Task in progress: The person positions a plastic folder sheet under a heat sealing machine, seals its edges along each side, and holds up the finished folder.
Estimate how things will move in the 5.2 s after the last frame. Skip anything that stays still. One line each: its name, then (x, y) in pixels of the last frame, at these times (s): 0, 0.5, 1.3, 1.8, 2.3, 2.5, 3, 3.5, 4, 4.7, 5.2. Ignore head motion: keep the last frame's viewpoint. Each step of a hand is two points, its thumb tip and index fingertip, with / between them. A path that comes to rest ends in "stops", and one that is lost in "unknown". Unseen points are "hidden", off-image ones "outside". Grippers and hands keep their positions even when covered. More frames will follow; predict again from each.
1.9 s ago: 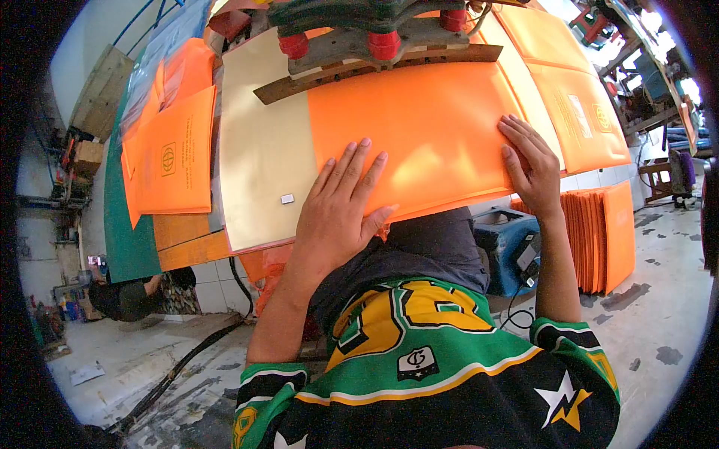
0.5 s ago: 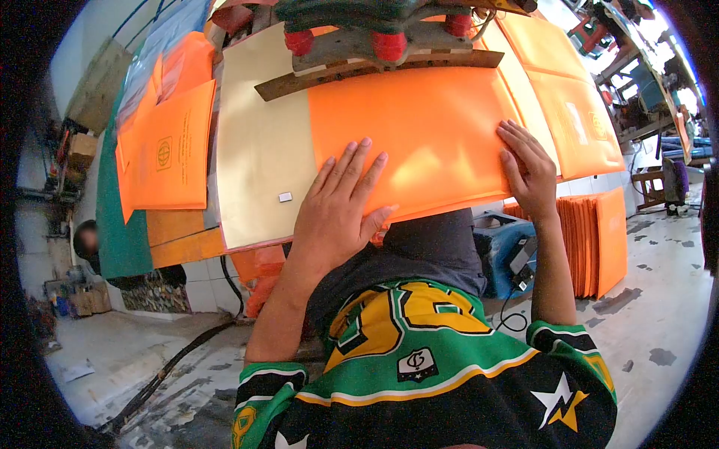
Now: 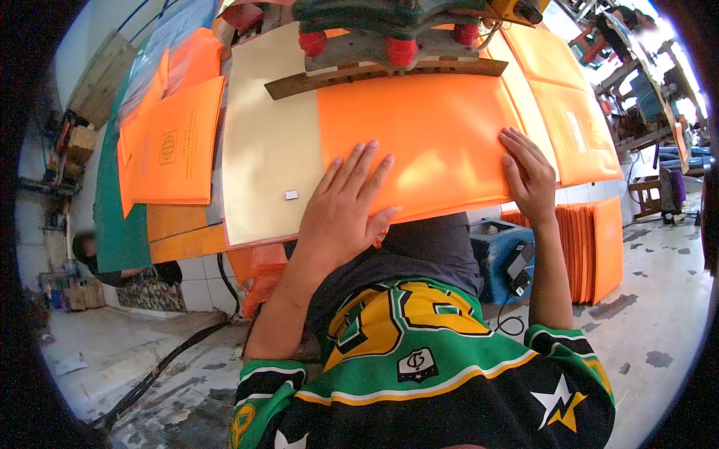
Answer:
orange plastic folder with gold print: (416, 140) (417, 140) (414, 138) (419, 135) (420, 134) (423, 130) stops
left hand: (395, 209)/(387, 155) (395, 210)/(386, 155) (399, 217)/(386, 158) (391, 224)/(403, 187) (386, 211)/(394, 188) (391, 210)/(397, 186) (398, 206)/(400, 180) (400, 207)/(404, 179) (403, 209)/(405, 180) (403, 212)/(406, 182) (407, 216)/(410, 184)
right hand: (506, 155)/(504, 136) (506, 156)/(503, 137) (505, 156)/(503, 138) (506, 157)/(505, 139) (440, 222)/(436, 167) (434, 212)/(420, 178) (447, 201)/(430, 176) (450, 198)/(431, 175) (453, 197)/(433, 175) (452, 200)/(435, 176) (456, 203)/(439, 178)

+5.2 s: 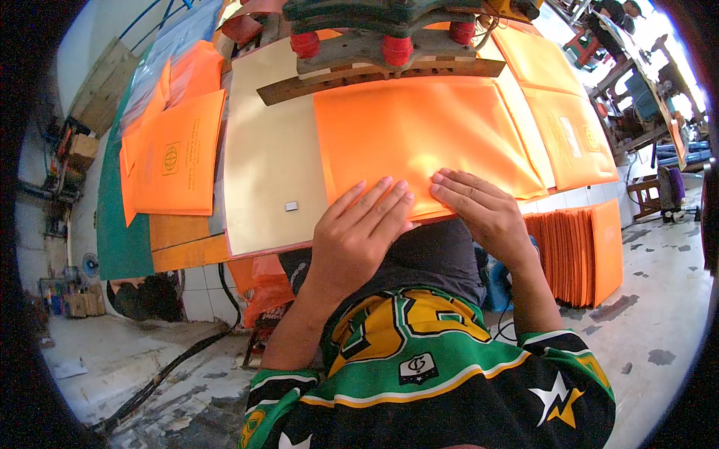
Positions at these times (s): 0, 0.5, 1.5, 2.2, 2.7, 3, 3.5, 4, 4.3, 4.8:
orange plastic folder with gold print: (419, 138) (423, 139) (412, 156) (394, 177) (367, 186) (364, 206) (360, 203) (360, 207) (361, 211) (360, 213)
left hand: (405, 225)/(408, 193) (408, 232)/(412, 200) (274, 301)/(268, 262) (372, 286)/(372, 270) (259, 256)/(256, 230) (209, 237)/(217, 222) (222, 225)/(220, 213) (214, 213)/(214, 206) stops
right hand: (453, 210)/(436, 187) (457, 215)/(439, 191) (427, 257)/(410, 231) (418, 286)/(408, 263) (452, 180)/(452, 153) (457, 230)/(458, 212) (485, 157)/(503, 130) (490, 172)/(511, 175) (491, 170)/(510, 178) (495, 186)/(516, 192)

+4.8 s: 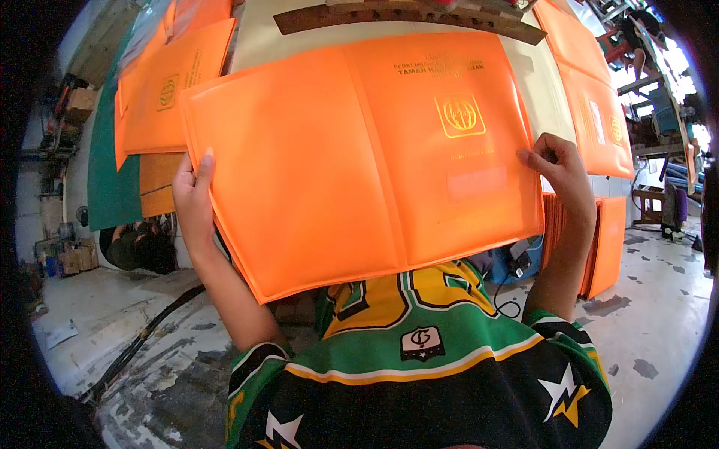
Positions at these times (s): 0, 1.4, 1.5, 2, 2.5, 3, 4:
orange plastic folder with gold print: (376, 157) (378, 155) (379, 155) (385, 154) (388, 148) (390, 151) (392, 144)
left hand: (206, 151)/(213, 140) (204, 161)/(215, 152) (204, 161)/(215, 152) (203, 163)/(214, 155) (203, 165)/(212, 154) (202, 166)/(211, 156) (193, 169)/(201, 158)
right hand: (521, 152)/(540, 163) (536, 144)/(527, 128) (538, 144)/(528, 128) (545, 149)/(535, 131) stops

